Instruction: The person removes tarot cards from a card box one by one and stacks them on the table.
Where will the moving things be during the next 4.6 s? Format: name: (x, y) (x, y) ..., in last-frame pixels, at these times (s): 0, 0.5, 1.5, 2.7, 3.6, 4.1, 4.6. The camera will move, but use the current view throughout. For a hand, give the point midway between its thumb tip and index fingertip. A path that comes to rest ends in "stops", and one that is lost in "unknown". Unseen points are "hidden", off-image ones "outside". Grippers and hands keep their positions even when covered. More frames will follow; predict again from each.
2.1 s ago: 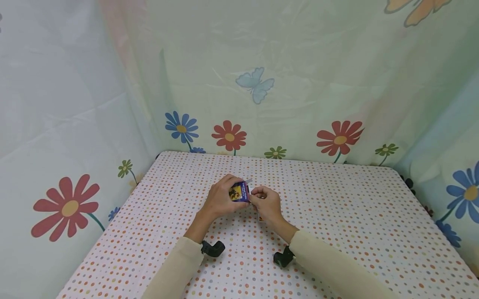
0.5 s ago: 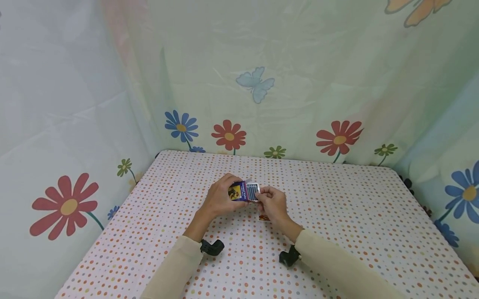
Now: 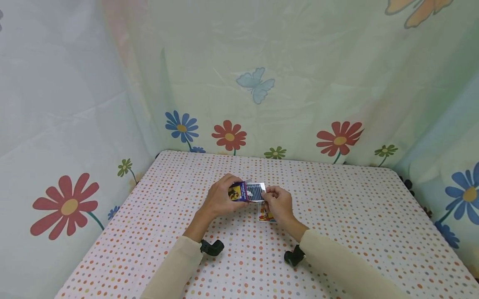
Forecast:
tarot card with blue stripes and white figure: (254, 193) (258, 191) (260, 190) (261, 190) (268, 191) (269, 196) (268, 200)
right hand: (274, 193) (277, 191) (282, 183) (275, 186) (286, 184) (286, 188) (284, 191)

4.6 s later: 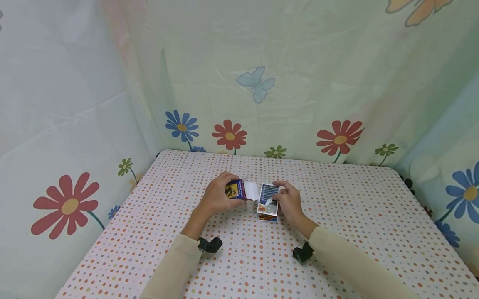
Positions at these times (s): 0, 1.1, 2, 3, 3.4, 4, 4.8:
tarot card with blue stripes and white figure: (269, 199) (267, 206) (266, 208) stops
right hand: (284, 190) (279, 195) (279, 198) (278, 198) (278, 198) (281, 192) (269, 187)

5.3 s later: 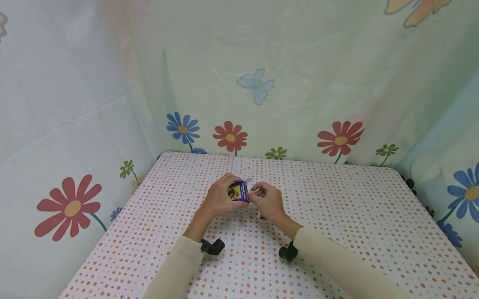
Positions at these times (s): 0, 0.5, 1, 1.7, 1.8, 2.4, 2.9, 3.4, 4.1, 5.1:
tarot card with black sky and red figure: hidden hidden (249, 190) (252, 192) (253, 193) (256, 191) stops
right hand: (260, 193) (260, 197) (260, 197) (264, 194) (265, 194) (274, 190) (280, 187) (283, 181) (277, 181) (274, 185)

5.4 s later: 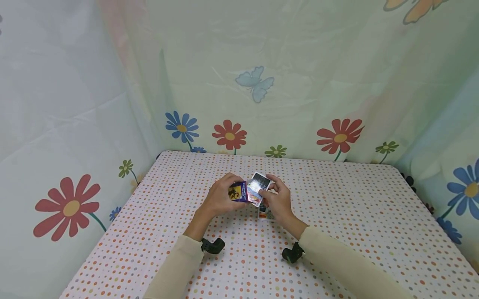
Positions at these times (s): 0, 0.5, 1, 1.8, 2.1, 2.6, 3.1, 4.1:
tarot card with black sky and red figure: (258, 189) (259, 189) (267, 191) (267, 201) (267, 204) stops
right hand: (273, 183) (275, 183) (283, 183) (283, 191) (282, 193) (281, 195) stops

